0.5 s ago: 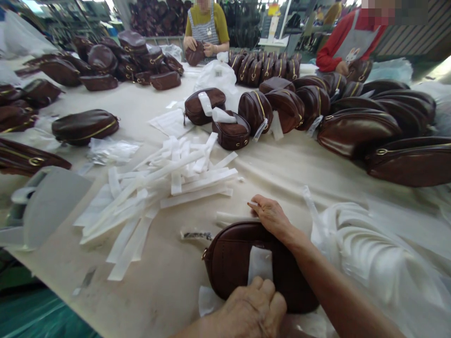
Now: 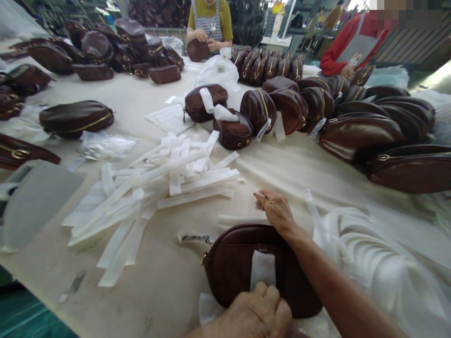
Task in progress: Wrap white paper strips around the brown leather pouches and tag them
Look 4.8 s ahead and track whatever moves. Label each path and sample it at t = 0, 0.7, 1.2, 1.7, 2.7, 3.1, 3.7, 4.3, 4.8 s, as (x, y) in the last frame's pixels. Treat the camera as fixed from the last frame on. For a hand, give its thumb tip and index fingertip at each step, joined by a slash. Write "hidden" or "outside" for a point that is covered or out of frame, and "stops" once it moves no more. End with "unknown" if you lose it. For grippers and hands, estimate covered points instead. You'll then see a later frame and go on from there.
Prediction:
brown leather pouch: (262, 269) (261, 261) (261, 262) (261, 263) (263, 263) (262, 262) (259, 263) (259, 258) (259, 258)
translucent white paper band: (263, 269) (261, 252) (262, 252) (261, 248) (261, 250) (262, 250) (262, 259) stops
left hand: (282, 326)/(278, 317) (274, 309)/(280, 301) (270, 310)/(278, 296) (270, 304)/(275, 285) (263, 303)/(264, 277) (263, 302)/(268, 291) (269, 310)/(270, 292) (265, 305)/(269, 291) (265, 305)/(270, 290)
right hand: (255, 195)/(258, 206) (273, 239)/(258, 241) (273, 242)/(257, 239) (278, 257)/(260, 251) (275, 289)/(260, 275) (282, 304)/(262, 283) (293, 333)/(271, 310) outside/(239, 335) outside

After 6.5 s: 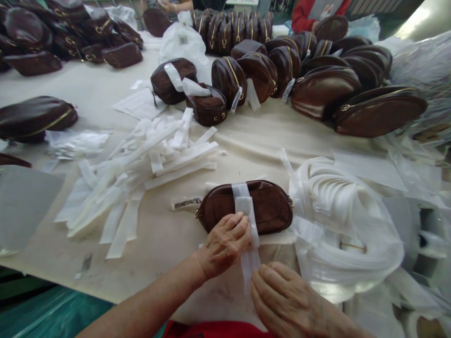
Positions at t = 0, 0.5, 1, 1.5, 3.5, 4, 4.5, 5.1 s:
translucent white paper band: (245, 212) (242, 203) (240, 200) (241, 201) (246, 208) (243, 208) stops
left hand: (248, 237)/(253, 227) (235, 247)/(248, 239) (240, 244)/(243, 243) (244, 238)/(251, 225) (249, 241)/(252, 227) (247, 242)/(251, 227) stops
right hand: (261, 299)/(254, 304) (248, 213)/(244, 221) (243, 207)/(244, 216) (242, 206)/(247, 216) unknown

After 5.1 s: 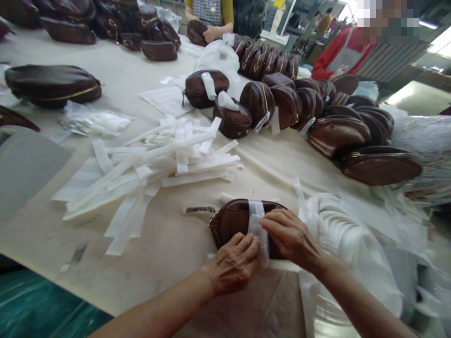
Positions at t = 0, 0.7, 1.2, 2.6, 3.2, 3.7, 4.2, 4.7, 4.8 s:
brown leather pouch: (255, 229) (260, 232) (258, 232) (272, 264) (266, 250) (269, 243) (268, 236) stops
translucent white paper band: (258, 229) (260, 232) (261, 235) (267, 259) (270, 246) (272, 241) (269, 234) stops
long white padding strip: (258, 263) (258, 263) (256, 260) (269, 259) (264, 248) (265, 239) (265, 231) (265, 230) (264, 225)
left hand: (257, 263)/(262, 250) (260, 275)/(262, 254) (237, 268)/(243, 254) (256, 276)/(257, 267) (250, 238)/(246, 243) (259, 251)/(254, 235) (251, 241)/(258, 221) (244, 245)/(255, 215) (245, 249)/(250, 209)
right hand: (269, 226)/(259, 223) (298, 280)/(289, 272) (274, 274)/(269, 277) (315, 253)/(299, 258) (293, 262)/(285, 260) (298, 242)/(289, 247) (281, 247)/(290, 220) (280, 252)/(288, 222) (276, 252)/(286, 222)

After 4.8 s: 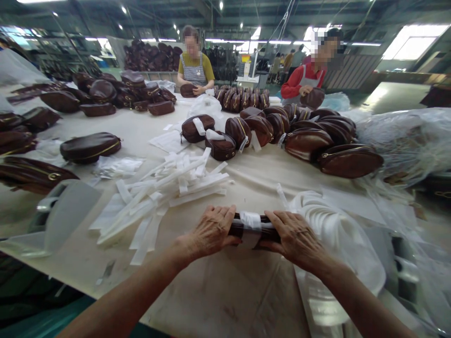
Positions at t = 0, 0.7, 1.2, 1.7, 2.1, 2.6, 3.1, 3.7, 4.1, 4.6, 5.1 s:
brown leather pouch: (251, 229) (252, 237) (247, 234) (251, 235) (250, 234) (248, 233) (249, 230) (256, 221) (248, 235) stops
translucent white paper band: (251, 228) (249, 234) (247, 231) (251, 230) (252, 231) (249, 231) (249, 228) (256, 219) (247, 236) stops
long white padding strip: (251, 223) (252, 228) (248, 226) (251, 228) (249, 231) (247, 230) (249, 228) (255, 225) (246, 260) stops
left hand: (237, 242)/(235, 210) (221, 240)/(227, 219) (212, 225)/(220, 213) (218, 227)/(222, 214) (216, 225)/(223, 215) (222, 236)/(220, 219) (221, 233)/(219, 219) (223, 229)/(220, 212) (203, 249)/(221, 246) (236, 208)/(232, 213) (238, 210)/(236, 213)
right hand: (261, 241)/(264, 215) (298, 254)/(295, 225) (285, 236)/(276, 225) (284, 234)/(283, 230) (292, 238)/(285, 229) (290, 239)/(283, 228) (282, 253)/(285, 226) (293, 230)/(297, 226) (297, 261)/(278, 253) (263, 213)/(260, 209) (257, 210)/(252, 212)

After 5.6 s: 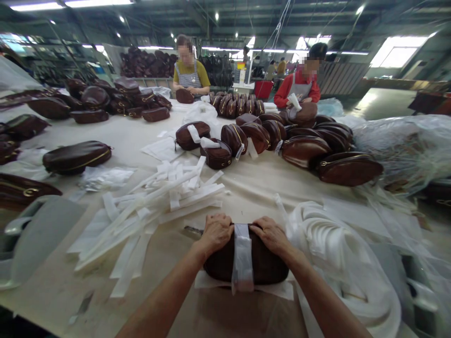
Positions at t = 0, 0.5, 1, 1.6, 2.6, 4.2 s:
brown leather pouch: (244, 255) (245, 270) (245, 266) (259, 332) outside outside
translucent white paper band: (242, 257) (244, 268) (244, 265) (259, 334) outside outside
long white padding strip: (244, 286) (245, 292) (246, 298) hidden outside outside
left hand: (231, 226)/(230, 228) (241, 228)/(234, 234) unknown
right hand: (252, 225)/(251, 229) (248, 226)/(251, 234) (249, 229)/(247, 230) outside unknown

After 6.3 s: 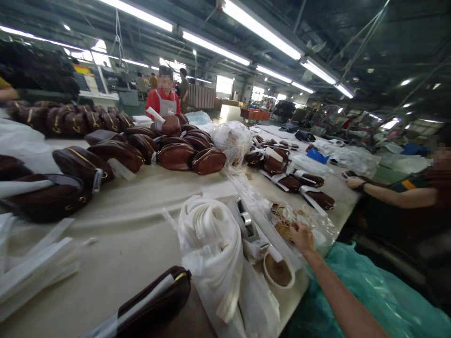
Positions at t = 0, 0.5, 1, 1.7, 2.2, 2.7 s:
brown leather pouch: (137, 312) (137, 312) (137, 312) (137, 312) (137, 312) (142, 320)
hang tag with white string: (290, 225) (286, 213) (210, 302) (149, 322) outside outside
right hand: (289, 223)/(288, 226) (290, 197)/(290, 205) (220, 259)/(219, 256) outside unknown

